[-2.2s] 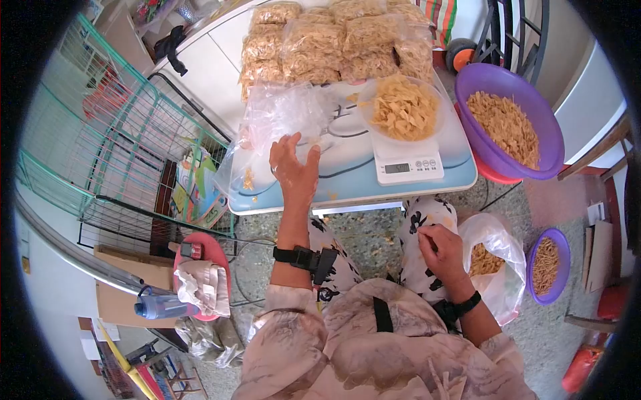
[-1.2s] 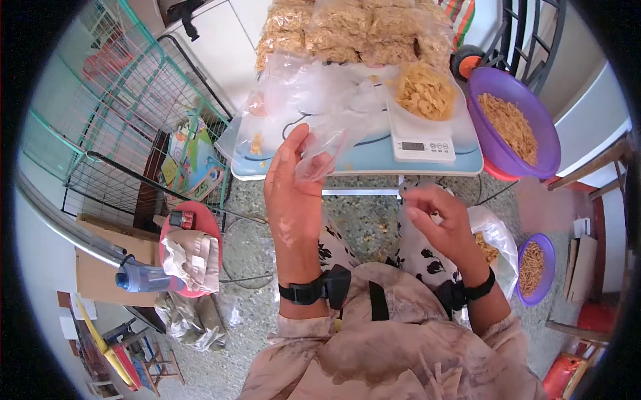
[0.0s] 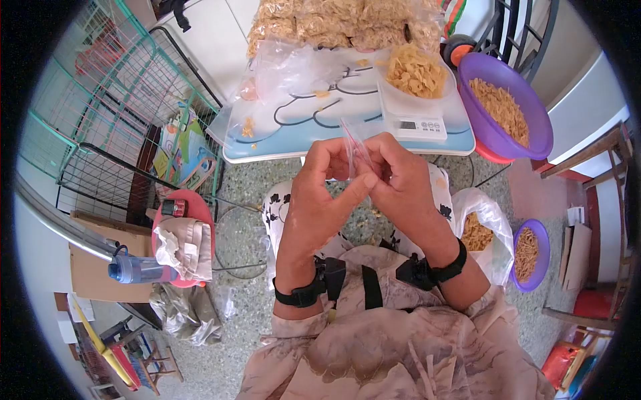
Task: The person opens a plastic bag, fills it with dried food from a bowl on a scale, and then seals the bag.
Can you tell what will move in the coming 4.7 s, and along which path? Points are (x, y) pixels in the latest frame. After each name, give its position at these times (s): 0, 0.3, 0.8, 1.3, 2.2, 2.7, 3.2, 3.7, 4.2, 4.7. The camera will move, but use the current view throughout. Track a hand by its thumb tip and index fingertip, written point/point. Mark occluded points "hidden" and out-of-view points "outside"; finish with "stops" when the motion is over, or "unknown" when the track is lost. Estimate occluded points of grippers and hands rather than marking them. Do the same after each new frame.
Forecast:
small clear zip bag: (355, 145) (346, 142) (354, 150) (344, 157) (346, 130) (344, 147) (341, 153) (338, 159) (342, 166) (344, 161)
left hand: (365, 167)/(358, 152) (309, 146)/(310, 140) (348, 159)/(340, 145) (320, 146)/(309, 141) (319, 130)/(304, 126) (328, 140)/(313, 117) (334, 146)/(325, 125) (326, 153)/(322, 146) (347, 171)/(309, 134) (342, 171)/(317, 160)
right hand: (361, 165)/(366, 153) (383, 153)/(385, 139) (368, 154)/(375, 125) (357, 184)/(358, 172) (381, 136)/(383, 116) (370, 153)/(367, 136) (365, 157)/(357, 136) (355, 152)/(353, 134) (364, 138)/(367, 126) (361, 143)/(364, 133)

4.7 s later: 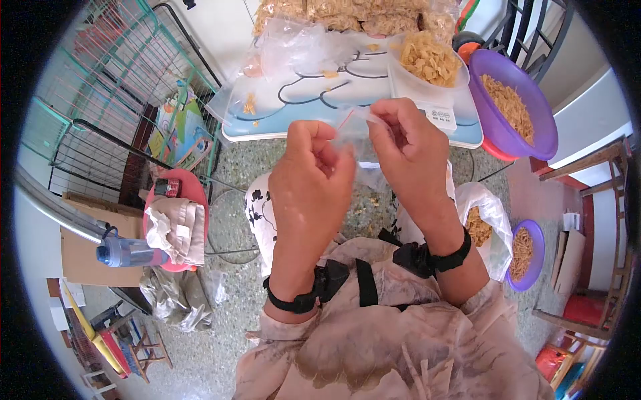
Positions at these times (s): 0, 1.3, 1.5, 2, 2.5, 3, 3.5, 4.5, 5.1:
small clear zip bag: (358, 140) (376, 139) (367, 137) (369, 157) (367, 165) (378, 181) (400, 165) (353, 81) (310, 62)
left hand: (355, 150)/(328, 137) (380, 150)/(374, 144) (349, 133)/(347, 130) (352, 145)/(353, 143) (342, 129)/(348, 148) (367, 137)/(366, 152) (374, 129)/(372, 138) (329, 70)/(327, 80) (281, 54)/(282, 65)
right hand: (377, 123)/(381, 112) (359, 174)/(354, 167) (357, 179)/(355, 167) (376, 194)/(375, 183) (376, 216)/(382, 202) (406, 165)/(406, 161) (437, 141)/(430, 148) (382, 122)/(374, 104) (478, 99)/(478, 80)

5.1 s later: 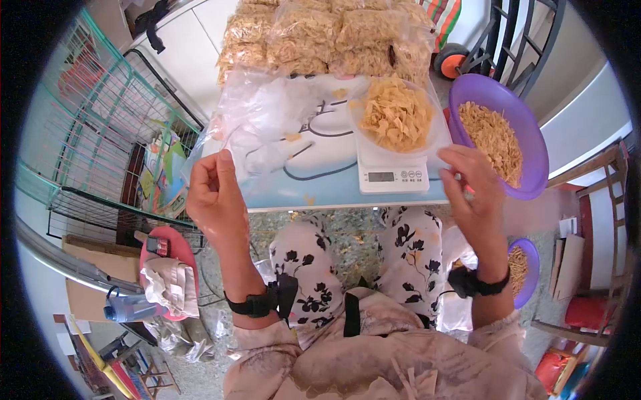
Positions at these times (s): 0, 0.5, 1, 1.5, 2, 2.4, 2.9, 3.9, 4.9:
small clear zip bag: (256, 152) (319, 116) (322, 127) (318, 131) (308, 133) (309, 134) (302, 133) (307, 130) (311, 130)
handful of dried yellow food strips: hidden hidden hidden hidden hidden hidden (407, 102) (417, 69) (408, 85)
left hand: (225, 151)/(230, 159) (311, 120)/(299, 119) (309, 123)/(302, 123) (283, 122)/(287, 124) (275, 122)/(283, 123) (277, 123)/(283, 123) (269, 123)/(277, 124) (283, 119)/(290, 120) (284, 120)/(289, 118)
right hand: (446, 174)/(447, 153) (436, 136)/(436, 86) (390, 116)/(384, 89) (411, 81)/(412, 79) (407, 96)/(409, 81) (406, 129)/(388, 81) (399, 103)/(397, 88) (419, 63)/(413, 64) (414, 83)/(409, 63)

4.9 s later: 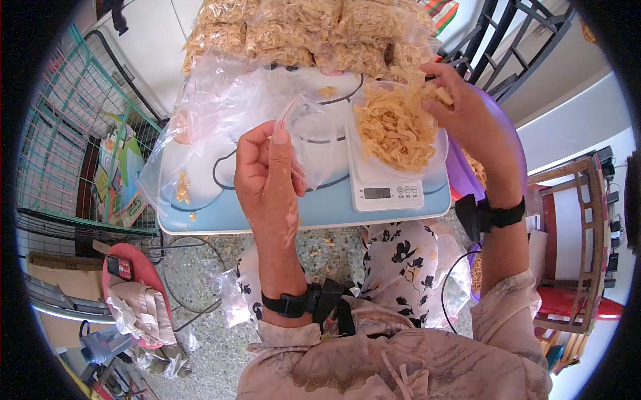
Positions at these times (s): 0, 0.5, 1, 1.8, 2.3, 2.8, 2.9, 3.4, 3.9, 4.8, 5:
small clear zip bag: (312, 142) (310, 142) (310, 143) (313, 144) (307, 138) (291, 160) (290, 164) (291, 176) (298, 188) (286, 182) (284, 178)
handful of dried yellow food strips: (425, 96) (416, 109) (409, 122) (436, 82) (400, 61) (292, 137) (290, 138) (271, 156) (294, 174) (286, 177) (286, 174)
left hand: (279, 128)/(283, 123) (277, 128)/(283, 124) (279, 128)/(282, 127) (280, 129)/(285, 126) (277, 127)/(281, 124) (267, 131)/(276, 128) (267, 132)/(275, 130) (257, 135)/(265, 137) (262, 140)/(274, 143) (253, 138)/(262, 137) (246, 137)/(255, 137)
right hand: (432, 96)/(428, 72) (414, 138)/(403, 91) (407, 129)/(405, 109) (447, 71)/(437, 62) (421, 50)/(417, 37) (313, 148)/(299, 129) (311, 149)/(299, 131) (292, 164)/(288, 153) (281, 164)/(297, 158) (275, 172)/(283, 158) (277, 165)/(291, 152)

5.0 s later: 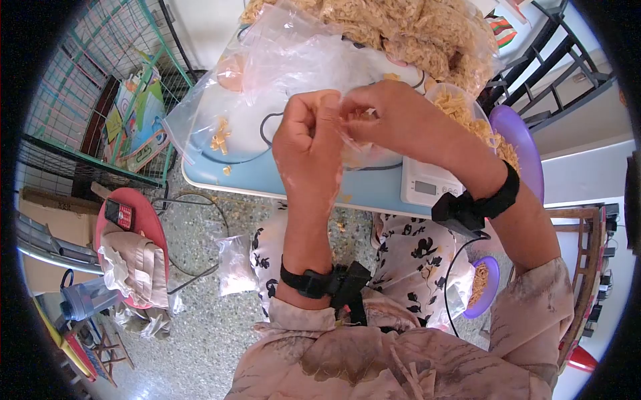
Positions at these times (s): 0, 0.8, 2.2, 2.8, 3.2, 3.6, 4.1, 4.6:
small clear zip bag: (361, 148) (349, 146) (350, 126) (377, 123) stops
handful of dried yellow food strips: (356, 145) (344, 148) (347, 128) (371, 121) (372, 123) stops
left hand: (334, 93)/(337, 97) (319, 93)/(322, 90) (324, 93)/(325, 87) (352, 101)/(349, 89) stops
right hand: (352, 133)/(363, 125) (362, 130)/(360, 130) (482, 102)/(485, 82) (458, 131)/(456, 98) (479, 150)/(477, 107) (469, 141)/(467, 117) (487, 148)/(485, 130) (456, 175)/(453, 156)

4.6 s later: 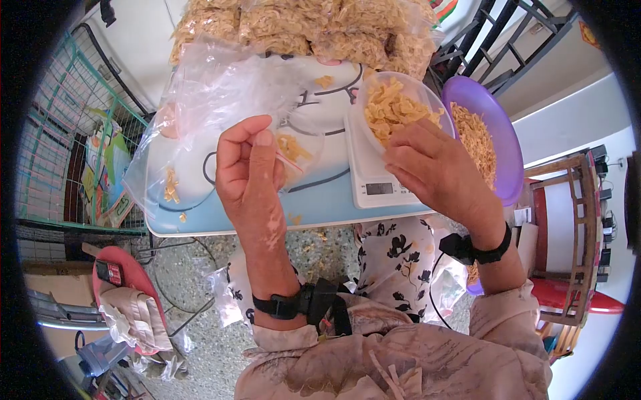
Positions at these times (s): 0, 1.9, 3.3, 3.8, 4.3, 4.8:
handful of dried yellow food strips: hidden (424, 107) (447, 88) (431, 106) (419, 123) (420, 118)
right hand: (402, 172)/(393, 155) (447, 104)/(448, 99) (455, 83)/(448, 70) (439, 92)/(428, 81) (416, 137)/(411, 90) (416, 129)/(417, 107)

